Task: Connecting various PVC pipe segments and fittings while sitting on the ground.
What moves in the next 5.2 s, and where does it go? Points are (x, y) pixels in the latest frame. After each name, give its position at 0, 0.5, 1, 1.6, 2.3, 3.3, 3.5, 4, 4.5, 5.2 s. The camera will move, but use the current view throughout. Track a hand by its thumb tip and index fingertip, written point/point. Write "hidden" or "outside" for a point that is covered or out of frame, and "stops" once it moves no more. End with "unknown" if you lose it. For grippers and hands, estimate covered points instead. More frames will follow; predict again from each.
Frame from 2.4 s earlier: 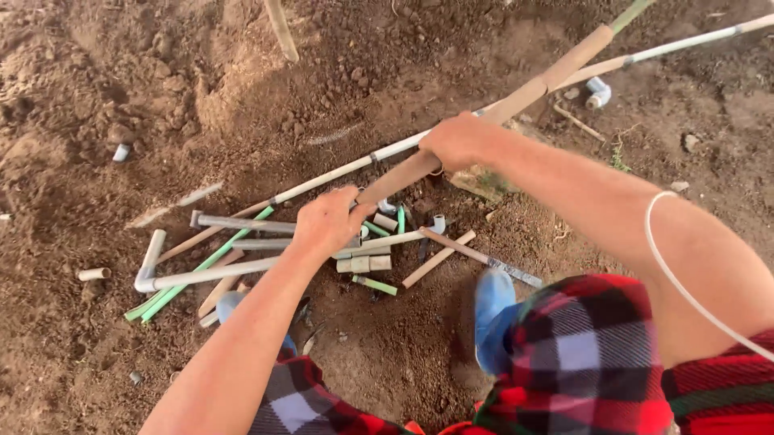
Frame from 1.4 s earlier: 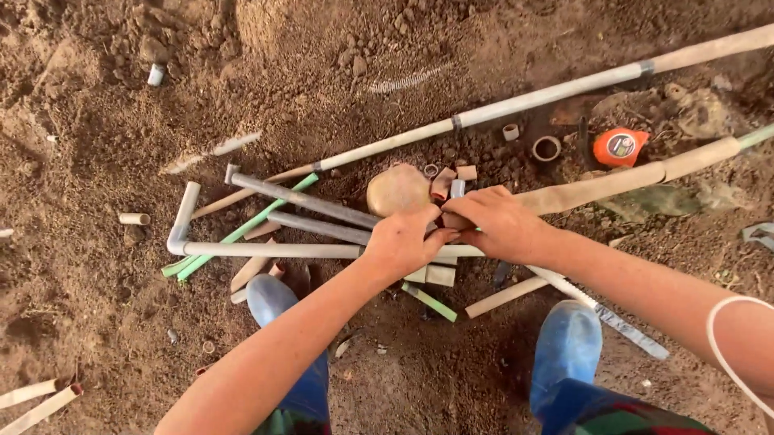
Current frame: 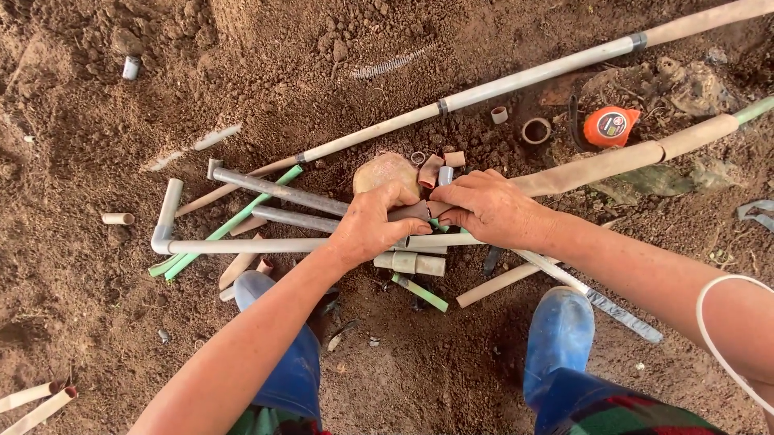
long tan flattened hose: (599, 167) (596, 172) (601, 172) (583, 176) (594, 179) (585, 180) stops
short light grey pipe piece: (408, 214) (411, 223) (363, 244) (384, 353) stops
dark grey straight pipe: (312, 222) (312, 222) (312, 222) (324, 217) (317, 244) (320, 248) (317, 247) (314, 254) (312, 248) (304, 248)
left hand: (428, 231)/(416, 204) (431, 238)/(417, 215) (375, 257)/(367, 236) (375, 235)/(375, 224) (396, 236)/(399, 202) (403, 241)/(404, 208) (403, 242)/(403, 208) (402, 243)/(403, 209) (405, 244)/(409, 208) (403, 240)/(412, 205)
right hand: (439, 222)/(430, 196) (439, 231)/(428, 204) (448, 231)/(445, 213) (447, 229)/(444, 205) (442, 225)/(436, 209) (437, 223)/(430, 209) stops

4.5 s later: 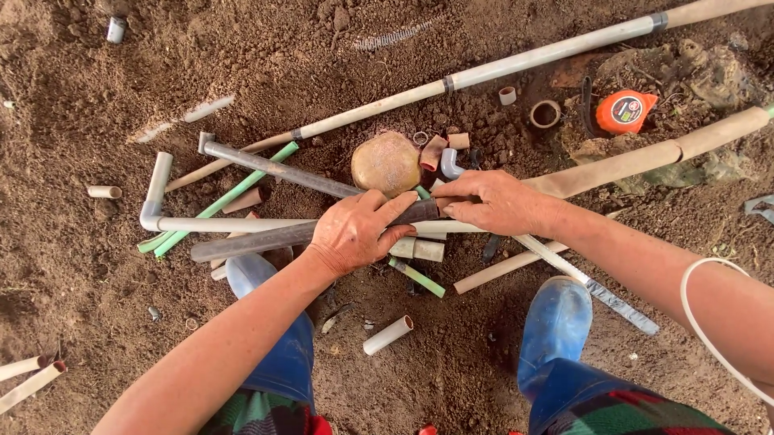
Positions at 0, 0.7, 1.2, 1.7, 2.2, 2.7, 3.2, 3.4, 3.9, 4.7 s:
dark grey straight pipe: (314, 232) (306, 232) (308, 228) (319, 228) (333, 240) (316, 244) (294, 262) stops
longer dark grey straight pipe: (298, 176) (298, 176) (298, 176) (298, 176) (298, 176) (298, 176) (298, 176) (303, 190) (273, 210) (271, 211)
long grey and white pipe with black tape joint: (417, 227) (417, 227) (417, 227) (417, 227) (417, 227) (417, 227) (417, 227) (417, 227) (417, 227) (352, 237)
left hand: (411, 228)/(417, 191) (409, 225)/(419, 188) (414, 223)/(429, 185) (423, 231)/(428, 197) (435, 239)/(434, 205) (414, 246)/(415, 215) (360, 228)/(359, 208) (358, 206)/(359, 194) (323, 203)/(332, 198) (330, 236)/(328, 228)
right hand: (452, 211)/(435, 197) (449, 209)/(436, 195) (457, 211)/(448, 191) (455, 219)/(452, 210) (476, 229)/(460, 219) (469, 225)/(457, 208) (468, 220)/(464, 206) (470, 223)/(467, 211) (471, 232)/(471, 212) (472, 216)/(470, 195)

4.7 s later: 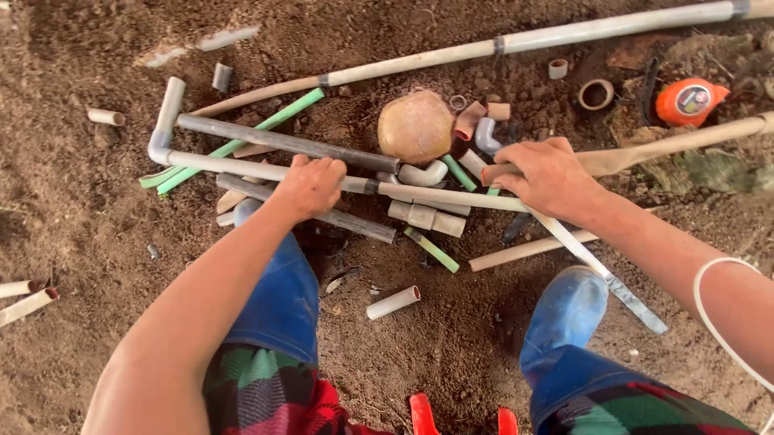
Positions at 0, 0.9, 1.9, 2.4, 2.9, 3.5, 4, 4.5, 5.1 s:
long tan flattened hose: (665, 146) (659, 150) (637, 145) (639, 147) (626, 160) (628, 160) (634, 166) (634, 175) (640, 178)
long grey and white pipe with black tape joint: (369, 186) (362, 118) stops
grey elbow fitting: (388, 181) (388, 181) (400, 198) (415, 176) (407, 193) (418, 206) (422, 208) (430, 212) (412, 217)
short off-white pipe stub: (169, 105) (158, 191) stops
blue-grey elbow fitting: (160, 151) (164, 228) stops
left hand: (336, 187)/(335, 178) (334, 153)/(331, 151) (390, 185)/(388, 189) (417, 193)/(423, 162) (403, 175)/(423, 184) (424, 189)/(436, 198) (431, 196)/(432, 203) (445, 211)/(437, 207) (417, 220)/(406, 212)
right hand: (492, 180)/(493, 157) (504, 173)/(506, 148) (467, 201)/(460, 165) (474, 199)/(466, 176) (467, 205)/(459, 179) (466, 207)/(456, 177) (467, 208)/(449, 179) (473, 209)/(446, 189) (475, 205)/(480, 190)

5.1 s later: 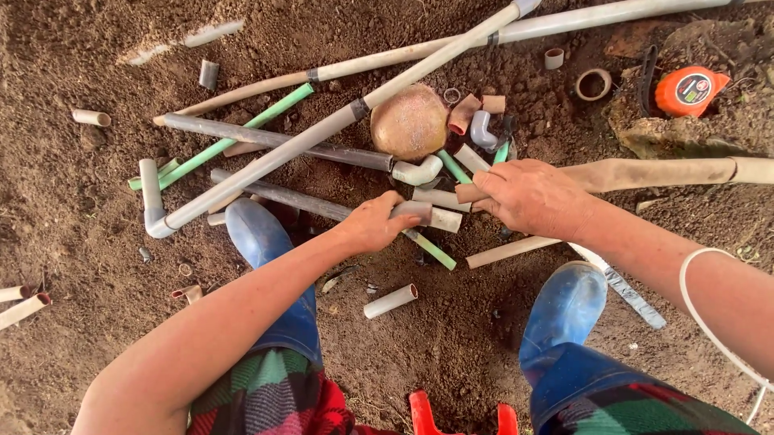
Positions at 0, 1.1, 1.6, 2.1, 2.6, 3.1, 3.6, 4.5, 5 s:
long tan flattened hose: (647, 173) (615, 196) (617, 200) (625, 197) (614, 201) (603, 196) (608, 199) (672, 201) (734, 206)
dark grey straight pipe: (302, 202) (288, 210) (289, 201) (293, 226) stops
long grey and white pipe with black tape joint: (359, 108) (359, 108) (359, 108) (359, 108) (359, 108) (368, 115) (399, 137) (420, 123) (402, 141)
grey elbow fitting: (411, 213) (378, 193) stops
short off-white pipe stub: (151, 186) (151, 186) (151, 186) (151, 186) (151, 186) (152, 203) (79, 158) (63, 149) (83, 170)
blue-grey elbow fitting: (157, 226) (157, 226) (157, 226) (157, 226) (157, 226) (164, 241) (121, 209) (116, 194) (116, 195)
left hand: (416, 216)/(405, 207) (375, 219)/(366, 203) (346, 226)/(337, 220) (367, 241)/(356, 233) (310, 184)/(298, 155) (285, 174)/(286, 161) (295, 172)/(296, 155) (296, 160)/(298, 143) (291, 163)/(285, 140)
right hand: (476, 200)/(480, 184) (485, 224)/(480, 193) (498, 224)/(499, 199) (493, 215)/(481, 184) (494, 224)/(494, 190) (514, 214)/(508, 179) (505, 213)/(498, 184) (496, 172)/(501, 146) (700, 61)/(719, 44)

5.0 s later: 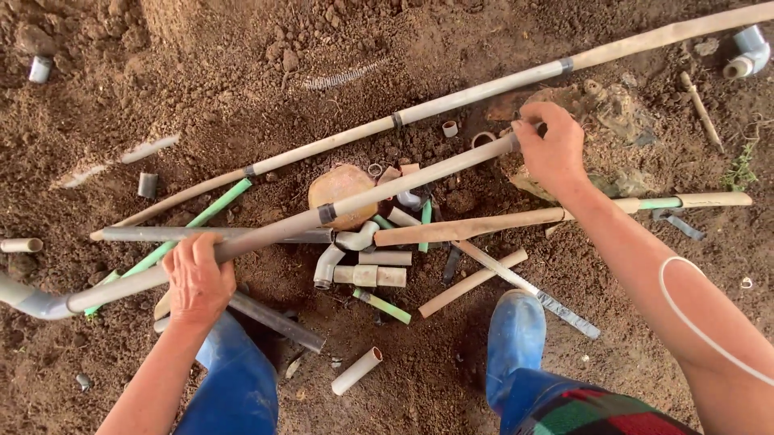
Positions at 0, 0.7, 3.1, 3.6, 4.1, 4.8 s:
long grey and white pipe with black tape joint: (327, 214) (502, 132) (524, 137) (550, 166) (618, 115) outside
short off-white pipe stub: (10, 290) (114, 246) (241, 177) (266, 180) (213, 125) outside
blue-grey elbow fitting: (48, 306) (176, 287) (315, 242) (332, 250) (300, 250) hidden
left hand: (228, 253)/(219, 233) (369, 220)/(368, 183) (311, 196)/(306, 203) (332, 193)/(329, 214) (289, 162)/(280, 150) outside
right hand: (516, 125)/(523, 113) (492, 102)/(481, 109) unknown

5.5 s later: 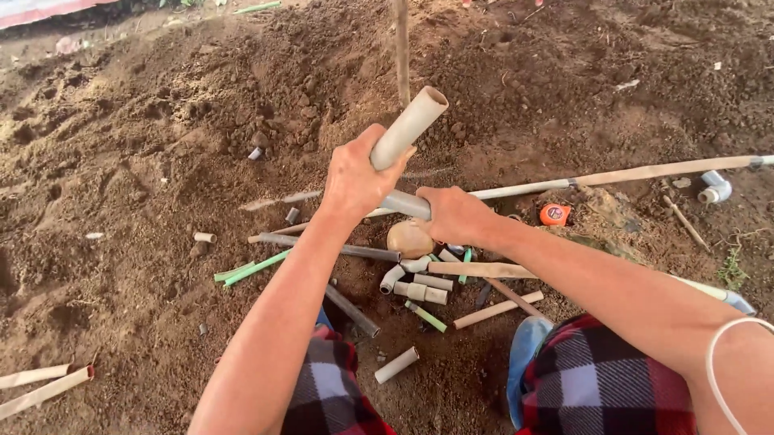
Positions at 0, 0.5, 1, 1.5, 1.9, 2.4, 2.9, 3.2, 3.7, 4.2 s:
long grey and white pipe with black tape joint: (484, 225) (681, 220) (673, 212) (622, 193) (625, 184) stops
short off-white pipe stub: (408, 128) (305, 95) (349, 124) (365, 131) (390, 128) (384, 176) (393, 163) (392, 165) (390, 134) (404, 139)
blue-grey elbow fitting: (389, 197) (340, 172) (343, 203) (358, 207) (407, 195) (395, 228) (396, 218) (397, 217) (402, 188) (402, 200)
left hand: (402, 154)/(391, 144) (339, 117)/(324, 124) (369, 156)/(349, 154) (379, 157)/(362, 160) (415, 144)/(420, 146) (415, 135)/(400, 146) (423, 125)/(418, 138) (429, 126)/(418, 145) (418, 91)/(399, 118) (441, 109)/(422, 122)
right hand: (416, 223)/(419, 206) (486, 169)/(486, 169) (507, 233)/(504, 218) (498, 230)/(499, 211) (394, 210)/(397, 197) (400, 255)/(403, 251) (386, 253)/(398, 247) (388, 248)/(393, 241) (377, 216)/(386, 216) (389, 227)/(395, 224)

